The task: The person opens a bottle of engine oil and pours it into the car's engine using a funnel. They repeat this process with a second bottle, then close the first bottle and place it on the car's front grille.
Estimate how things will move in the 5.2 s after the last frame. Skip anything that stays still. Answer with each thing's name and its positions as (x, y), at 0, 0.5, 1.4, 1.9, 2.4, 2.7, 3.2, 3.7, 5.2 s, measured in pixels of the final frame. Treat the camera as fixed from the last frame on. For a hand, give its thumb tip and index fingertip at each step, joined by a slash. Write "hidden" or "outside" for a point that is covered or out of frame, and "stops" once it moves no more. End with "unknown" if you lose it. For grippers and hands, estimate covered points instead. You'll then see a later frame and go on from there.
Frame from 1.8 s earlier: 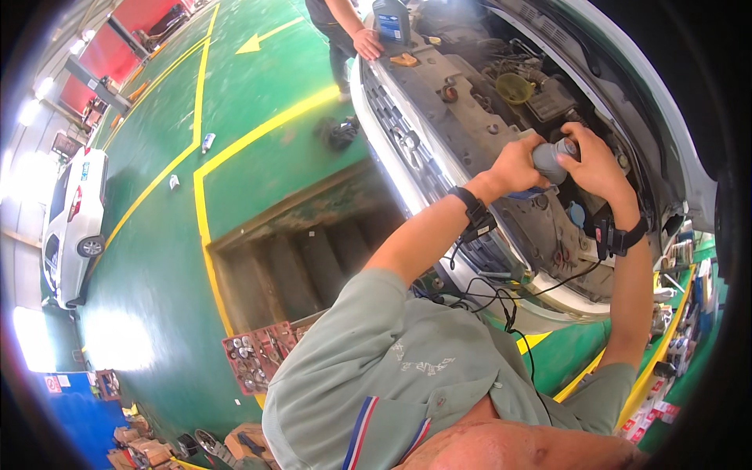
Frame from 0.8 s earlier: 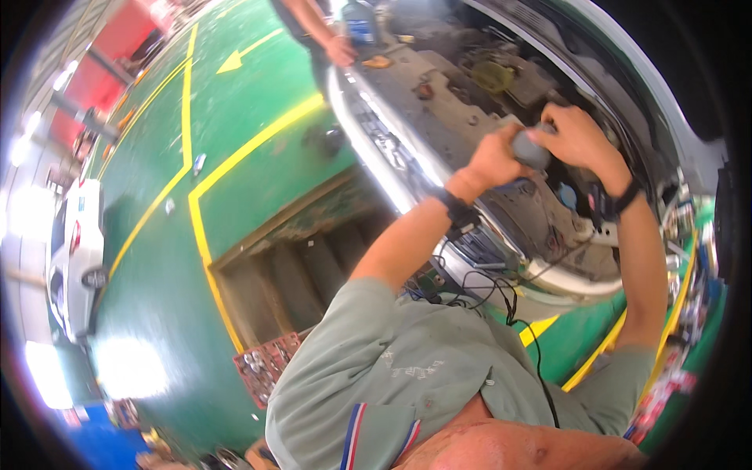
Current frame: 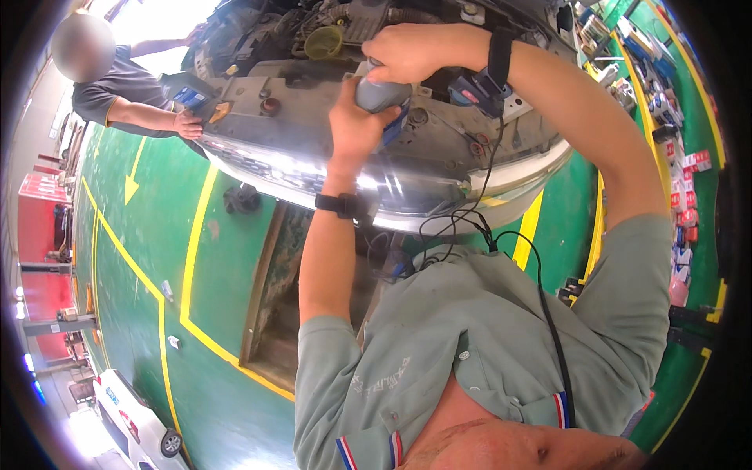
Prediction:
grey bottle cap: (374, 62) (374, 60) (389, 67) (398, 51) (395, 41) (383, 56) (389, 54) (410, 47) (535, 120)
left hand: (399, 108)/(365, 80) (391, 108)/(360, 79) (389, 106)/(359, 80) (393, 107)/(363, 79) (391, 108)/(359, 78) (391, 108)/(360, 81) (393, 109)/(361, 80) (397, 104)/(365, 69) (383, 78)/(371, 67)
right hand: (375, 78)/(379, 64) (359, 77)/(360, 60) (380, 78)/(370, 69) (386, 72)/(363, 54) (388, 65)/(375, 44) (372, 85)/(366, 60) (385, 81)/(402, 67) (385, 62)/(379, 59) (529, 123)/(529, 115)

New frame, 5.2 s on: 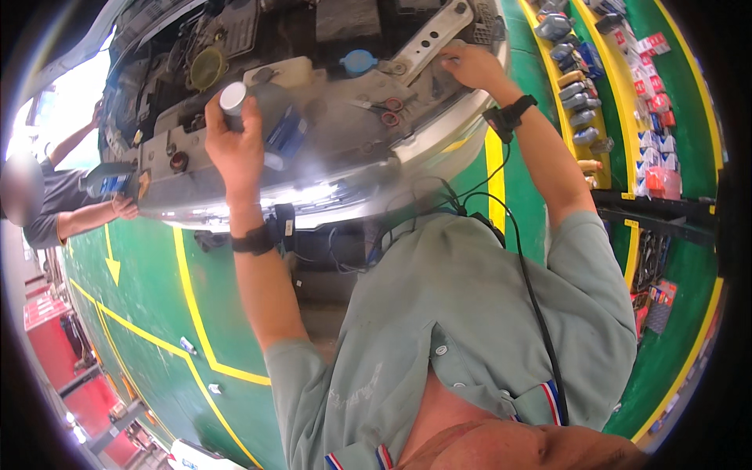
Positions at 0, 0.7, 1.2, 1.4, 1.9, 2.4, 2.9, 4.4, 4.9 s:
grey engine oil bottle with blue label: (268, 120) (270, 120) (269, 113) (272, 109) (273, 108) (276, 105) (271, 107) (275, 114) (276, 111)
red-handled scissors: (382, 109) (385, 75) (286, 47) (247, 64) (199, 68) (189, 58) (264, 65) (282, 57) (282, 56)
white foil seal: (233, 95) (242, 91) (252, 88) (254, 86) (263, 86) (266, 85) (258, 86) (264, 99) (268, 96)
left hand: (251, 99)/(236, 91) (269, 97)/(241, 89) (286, 105)/(248, 84) (286, 103)/(250, 84) (292, 104)/(251, 86) (294, 104)/(256, 85) (290, 103)/(251, 83) (288, 114)/(256, 95) (293, 114)/(260, 94)
right hand: (447, 61)/(446, 52) (390, 106)/(380, 89) (334, 29)/(328, 22) (286, 40)/(289, 32) (252, 26)/(263, 24) (240, 21)/(260, 12) (289, 47)/(296, 43) stops

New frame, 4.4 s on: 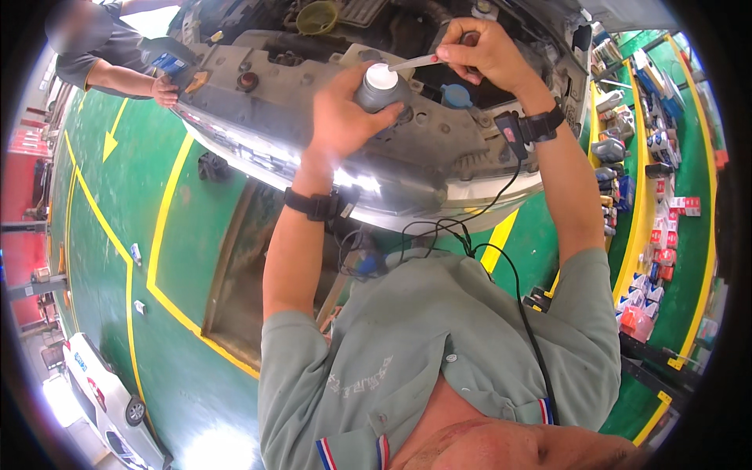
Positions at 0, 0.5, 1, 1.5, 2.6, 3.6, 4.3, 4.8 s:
grey engine oil bottle with blue label: (383, 95) (385, 93) (383, 96) (381, 94) (378, 98) (379, 90) (380, 95) (360, 97)
red-handled scissors: (435, 58) (432, 56) (417, 58) (506, 96) hidden (500, 144) stops
white foil seal: (382, 76) (387, 76) (382, 79) (367, 69) (383, 78) (394, 60) (555, 102) (544, 280)
left hand: (394, 103)/(377, 69) (398, 105)/(380, 70) (396, 107)/(381, 70) (391, 98)/(374, 69) (404, 106)/(388, 75) (399, 95)/(380, 61) (393, 92)/(373, 58) (363, 98)/(344, 68)
right hand: (438, 51)/(442, 57) (433, 46)/(436, 55) (417, 50)/(425, 57) (517, 103)/(509, 93) (393, 95)/(386, 69) (401, 46)/(391, 50) (571, 101)/(560, 93) (546, 279)/(545, 277)

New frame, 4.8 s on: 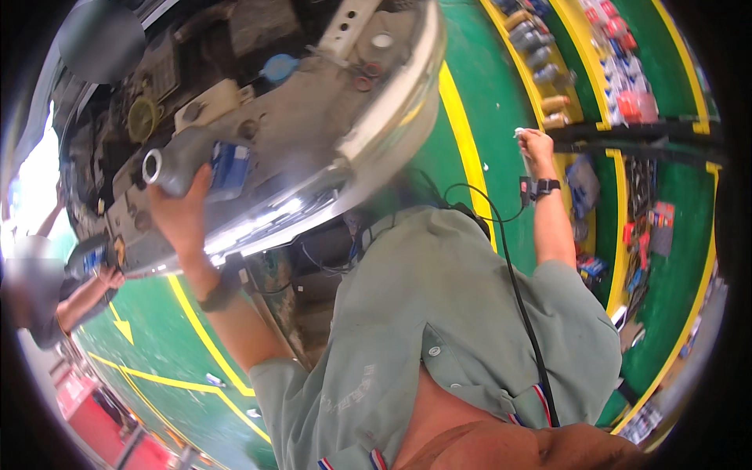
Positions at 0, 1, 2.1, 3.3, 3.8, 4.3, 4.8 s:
grey engine oil bottle with blue label: (202, 166) (203, 158) (212, 59) (137, 51) (155, 74) (160, 83) (160, 83)
left hand: (202, 167)/(172, 159) (215, 156)/(179, 157) (156, 140)/(153, 147) (156, 136)/(145, 138) (154, 134)/(146, 131) stops
right hand: (520, 132)/(519, 130) (457, 61)/(462, 35) (215, 118)/(229, 11) (151, 73)/(133, 19) (173, 83)/(146, 45) (178, 88)/(149, 56) (179, 88)/(151, 55)

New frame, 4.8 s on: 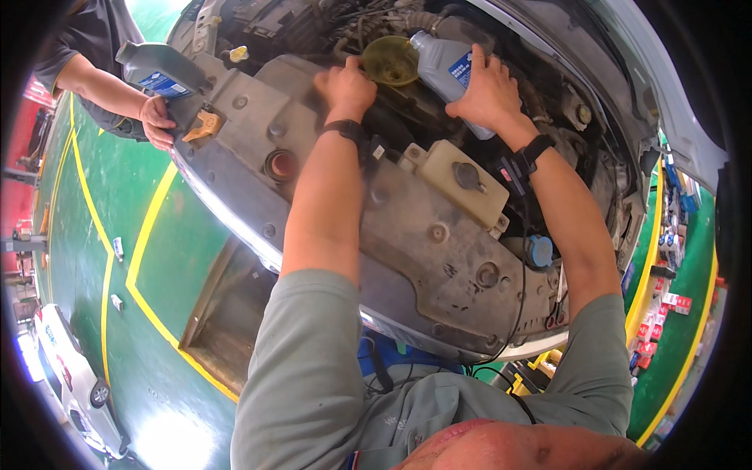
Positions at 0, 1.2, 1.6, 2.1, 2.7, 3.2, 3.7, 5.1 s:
grey engine oil bottle with blue label: (451, 75) (465, 63) (468, 58) (474, 54) (472, 58) (473, 57) (481, 57) (488, 47)
right hand: (457, 108)/(481, 47) (470, 96)/(494, 33) (475, 91)/(499, 28) (483, 87)/(504, 23) (484, 90)/(502, 26) (483, 96)/(507, 29) (490, 92)/(514, 26) (502, 83)/(520, 12)

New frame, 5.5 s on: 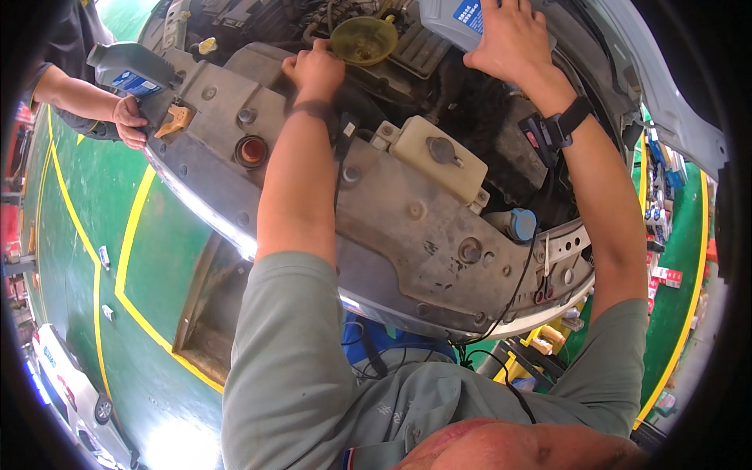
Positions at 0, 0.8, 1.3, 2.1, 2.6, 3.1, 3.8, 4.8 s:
grey engine oil bottle with blue label: (461, 21) (466, 18) (468, 18) (469, 16) (468, 21) (465, 22) (464, 23) (443, 25)
right hand: (477, 54)/outside (487, 48)/outside (492, 47)/outside (492, 38)/outside (493, 38)/(483, 0) (494, 42)/outside (488, 43)/outside (456, 44)/outside

